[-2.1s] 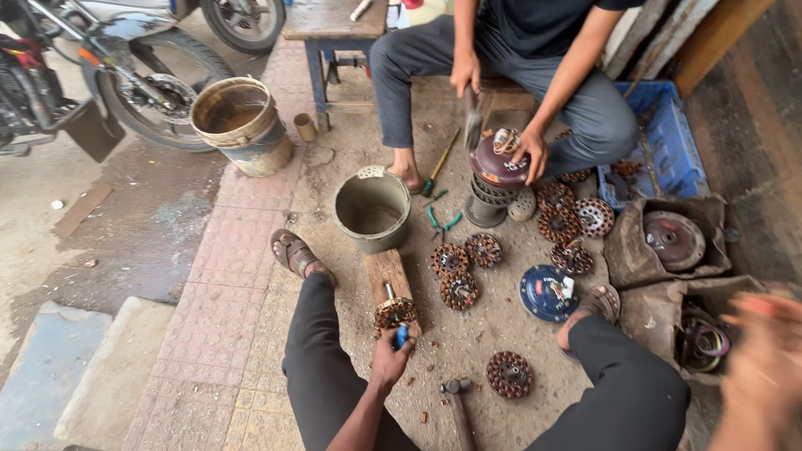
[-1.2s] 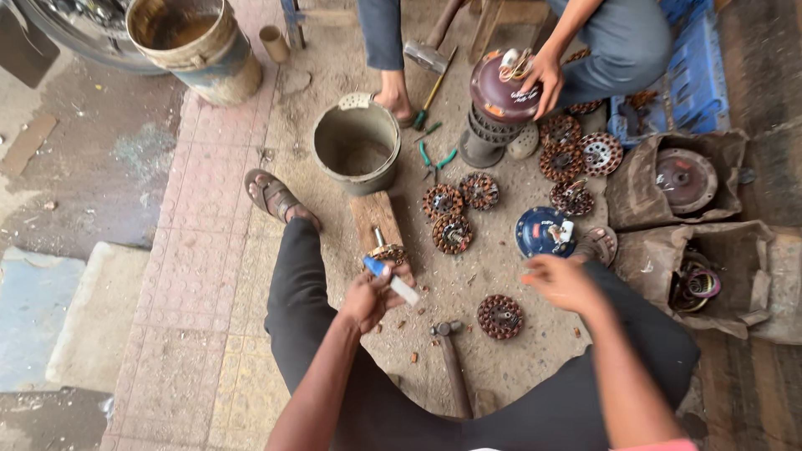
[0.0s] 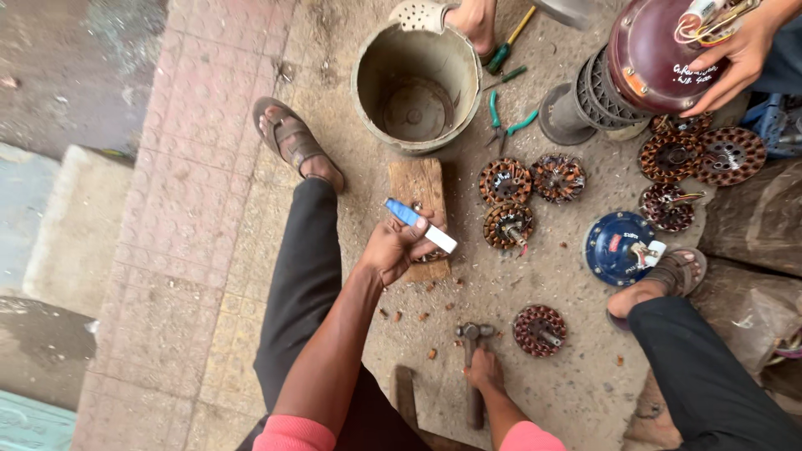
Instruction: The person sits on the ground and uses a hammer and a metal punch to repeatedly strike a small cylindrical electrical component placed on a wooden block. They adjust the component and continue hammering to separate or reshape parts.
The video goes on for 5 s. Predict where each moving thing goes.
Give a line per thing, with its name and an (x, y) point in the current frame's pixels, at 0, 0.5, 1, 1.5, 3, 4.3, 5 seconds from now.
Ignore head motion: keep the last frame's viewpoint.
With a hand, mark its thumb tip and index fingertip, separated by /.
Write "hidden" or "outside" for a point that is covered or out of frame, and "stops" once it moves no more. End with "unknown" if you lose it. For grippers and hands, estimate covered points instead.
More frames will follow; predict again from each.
wooden-handled ball-peen hammer: (475, 370) (510, 350) (504, 399) (421, 322) (488, 358) (464, 300) (523, 318)
metal punch with blue grip: (420, 225) (421, 218) (430, 226) (438, 229) (418, 214) (437, 226) (438, 231)
left hand: (422, 219)/(429, 209) (431, 225)/(433, 222) (433, 230)/(434, 232) (430, 248)/(440, 233) (419, 238)/(412, 237) (434, 244)/(437, 229) (436, 247)/(438, 233)
right hand: (456, 347)/(481, 339) (497, 338)/(496, 344) (497, 393)/(497, 389) (458, 336)/(467, 326) (483, 379)/(486, 386) (466, 351)/(473, 343) (549, 408)/(547, 391)

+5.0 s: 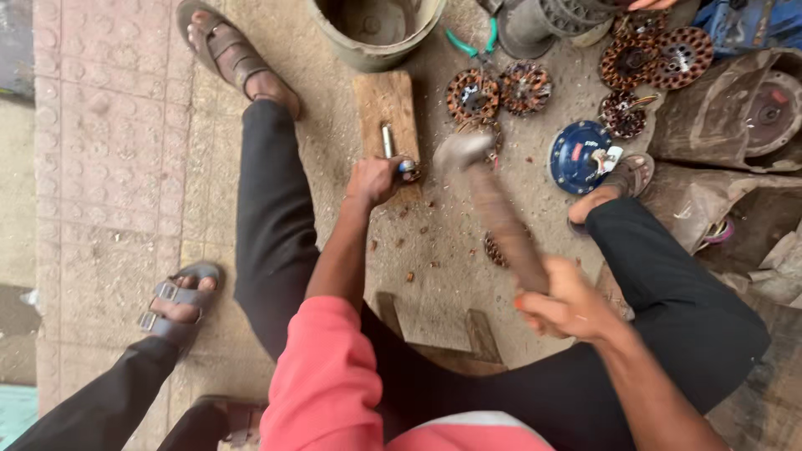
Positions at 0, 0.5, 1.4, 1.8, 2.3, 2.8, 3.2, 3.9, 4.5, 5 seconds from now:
wooden-handled ball-peen hammer: (501, 223) (471, 262) (443, 279) (446, 278) (437, 274) (439, 276) (443, 271) (469, 252) (516, 186) (717, 256)
metal punch with blue grip: (403, 168) (391, 162) (377, 156) (369, 137) (381, 142) (404, 147) (399, 144) (401, 153) (401, 159) (417, 173)
left hand: (402, 184)/(403, 170) (404, 169)/(384, 156) (375, 185)/(370, 182) (378, 150)/(376, 148) (399, 145)/(394, 145) (409, 152)/(404, 147) (406, 150)/(399, 148) (406, 161)/(401, 145) (404, 180)/(400, 155) (413, 184)/(414, 165)
right hand: (523, 308)/(520, 294) (472, 315)/(474, 305) (447, 314)/(454, 311) (448, 315)/(456, 313) (443, 310)/(451, 309) (443, 311)/(451, 311) (445, 306)/(451, 306) (477, 309)/(478, 308) (493, 268)/(497, 266) (548, 285)/(552, 265)

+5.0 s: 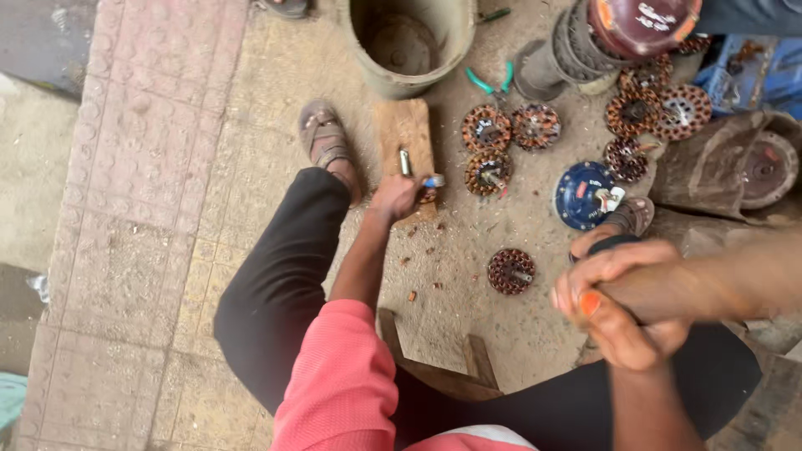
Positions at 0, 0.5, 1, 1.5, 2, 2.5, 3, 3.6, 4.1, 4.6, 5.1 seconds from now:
wooden-handled ball-peen hammer: (714, 286) (658, 221) (473, 296) (480, 251) (484, 215) (678, 302) (579, 212) (499, 239) (485, 260) (477, 295) (480, 295)
metal punch with blue grip: (429, 183) (427, 176) (407, 155) (411, 158) (417, 170) (430, 176) (432, 172) (417, 173) (408, 147) (437, 157) (412, 157)
left hand: (424, 193)/(426, 175) (421, 187)/(427, 166) (419, 169)/(402, 165) (418, 167)/(407, 167) (416, 178)/(415, 166) (420, 187)/(423, 180) (435, 180)/(430, 173) (419, 181)/(417, 175) (425, 150)/(422, 151) (432, 176)/(419, 172) (400, 176)/(398, 173)
right hand: (550, 300)/(555, 282) (540, 308)/(550, 277) (471, 321)/(474, 325) (476, 296)/(482, 294) (467, 277)/(474, 277) (504, 301)/(525, 281) (532, 317)/(528, 294) (474, 285)/(479, 282) (486, 314)/(490, 314) (471, 325)/(473, 328) (470, 320)/(470, 321)

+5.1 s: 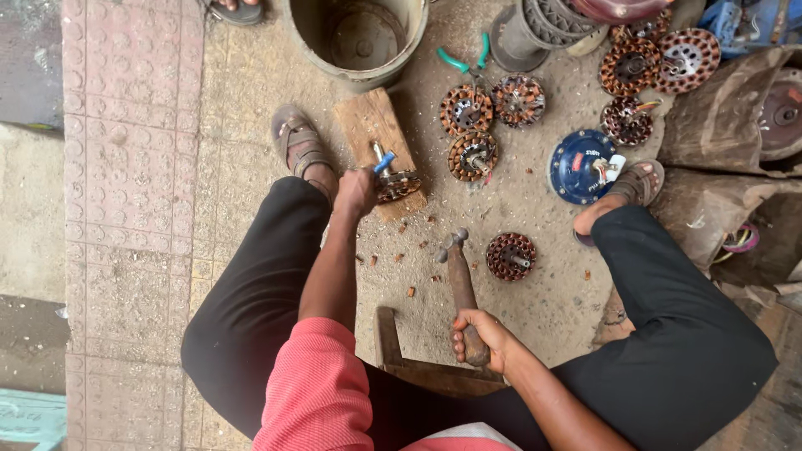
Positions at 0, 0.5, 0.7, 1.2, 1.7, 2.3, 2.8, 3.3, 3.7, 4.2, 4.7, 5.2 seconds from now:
wooden-handled ball-peen hammer: (464, 297) (462, 294) (463, 294) (463, 270) (482, 225) (573, 217) (464, 302) (470, 259) (458, 238) (481, 225) (442, 247) (419, 215)
metal punch with blue grip: (382, 164) (387, 167) (378, 161) (383, 169) (401, 174) (409, 178) (384, 165) (387, 172) (396, 185) (405, 177) (397, 190) (381, 156)
left hand: (372, 185)/(371, 182) (390, 176)/(388, 162) (394, 170)/(381, 170) (393, 178)/(391, 177) (401, 185)/(403, 162) (395, 193)/(406, 169) (395, 177)/(377, 172) (396, 181)/(380, 188) (396, 189)/(392, 173) (400, 191)/(400, 184) (386, 193)/(396, 180) (384, 183)/(383, 173)
right hand: (456, 324)/(457, 325) (457, 323)/(460, 324) (458, 323)/(460, 323) (477, 335)/(479, 331) (498, 327)/(493, 310) (466, 295)/(465, 286) (471, 335)/(477, 341) (480, 324)/(483, 319) (441, 298)/(451, 300) (428, 288)/(437, 273) (444, 303)/(453, 295) (433, 267)/(439, 261)

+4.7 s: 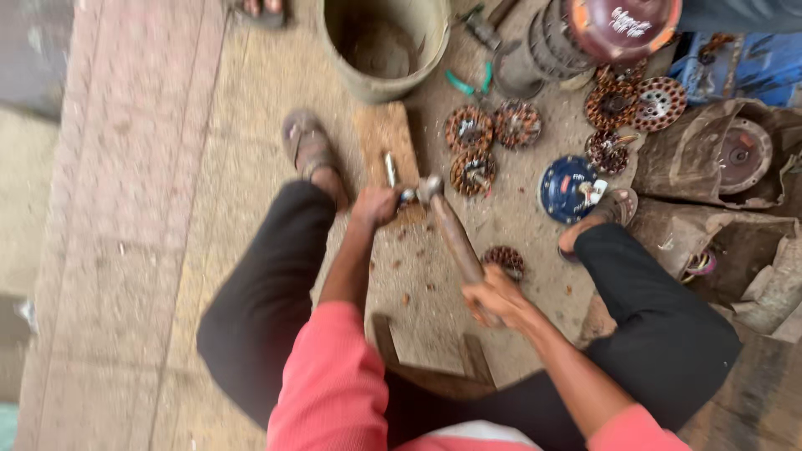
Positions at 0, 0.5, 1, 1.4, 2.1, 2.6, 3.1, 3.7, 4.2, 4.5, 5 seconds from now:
wooden-handled ball-peen hammer: (459, 244) (431, 217) (479, 293) (466, 285) (463, 286) (463, 281) (456, 223) (477, 253) (485, 244) (596, 200) (488, 236)
metal punch with blue grip: (405, 195) (396, 161) (385, 121) (397, 163) (398, 157) (398, 162) (402, 184) (407, 175) (398, 163) (399, 174) (398, 185)
copper-wound fan stator with shaft: (407, 203) (407, 203) (407, 203) (402, 182) (411, 185) (405, 189) stops
left hand: (395, 197)/(404, 186) (395, 187)/(394, 177) (393, 130)/(395, 141) (394, 179)/(388, 178) (408, 164)/(397, 166) (406, 170)/(396, 168) (405, 189)/(400, 181) (410, 182)/(404, 172) (401, 173)/(396, 170) (407, 181)/(403, 175) (395, 192)/(397, 177)
right hand: (458, 296)/(466, 289) (441, 267)/(446, 262) (474, 338)/(477, 341) (459, 312)/(463, 314) (455, 311)/(457, 311) (454, 308)/(456, 310) (454, 274)/(459, 272) (481, 302)/(481, 298) (493, 303)/(494, 297) (578, 316)/(565, 287) (489, 304)/(493, 304)

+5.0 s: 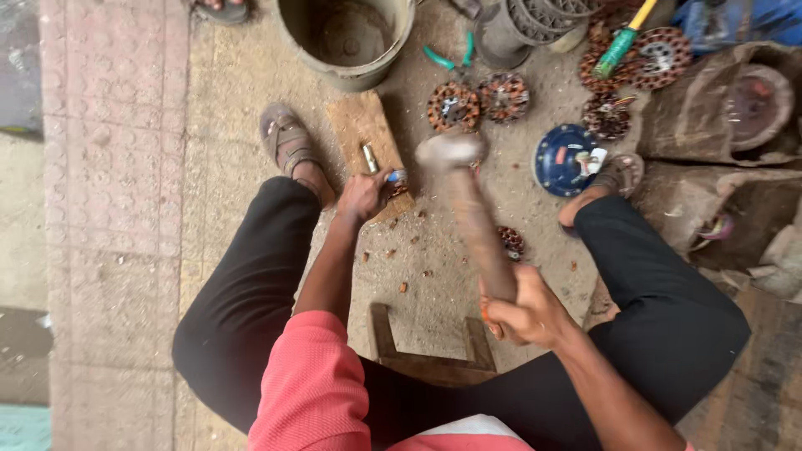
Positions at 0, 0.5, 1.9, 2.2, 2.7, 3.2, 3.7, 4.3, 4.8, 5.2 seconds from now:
wooden-handled ball-peen hammer: (479, 232) (466, 239) (457, 225) (473, 209) (518, 186) (496, 224) (447, 252) (463, 268) (453, 270) (451, 269)
metal punch with blue grip: (392, 178) (358, 155) (383, 160) (389, 167) (391, 180) (388, 181) (338, 134) (357, 146) (376, 171) (371, 152)
copper-wound fan stator with shaft: (395, 189) (395, 189) (395, 189) (395, 189) (395, 189) (395, 189) (378, 182) (384, 183) stops
left hand: (390, 185)/(390, 170) (374, 156)/(374, 157) (390, 167)/(387, 160) (388, 175)/(390, 163) (384, 186)/(394, 164) (387, 188)/(389, 169) (351, 142)/(355, 141) (365, 159)/(358, 146) (359, 187)/(357, 181) (378, 160)/(378, 160)
right hand: (484, 304)/(488, 304) (463, 279)/(466, 276) (456, 274)/(460, 272) (485, 293)/(482, 284) (493, 279)/(496, 272) (463, 286)/(466, 279) (456, 307)/(457, 306) (460, 311)/(465, 314) (454, 307)/(457, 314) (451, 310)/(454, 315)

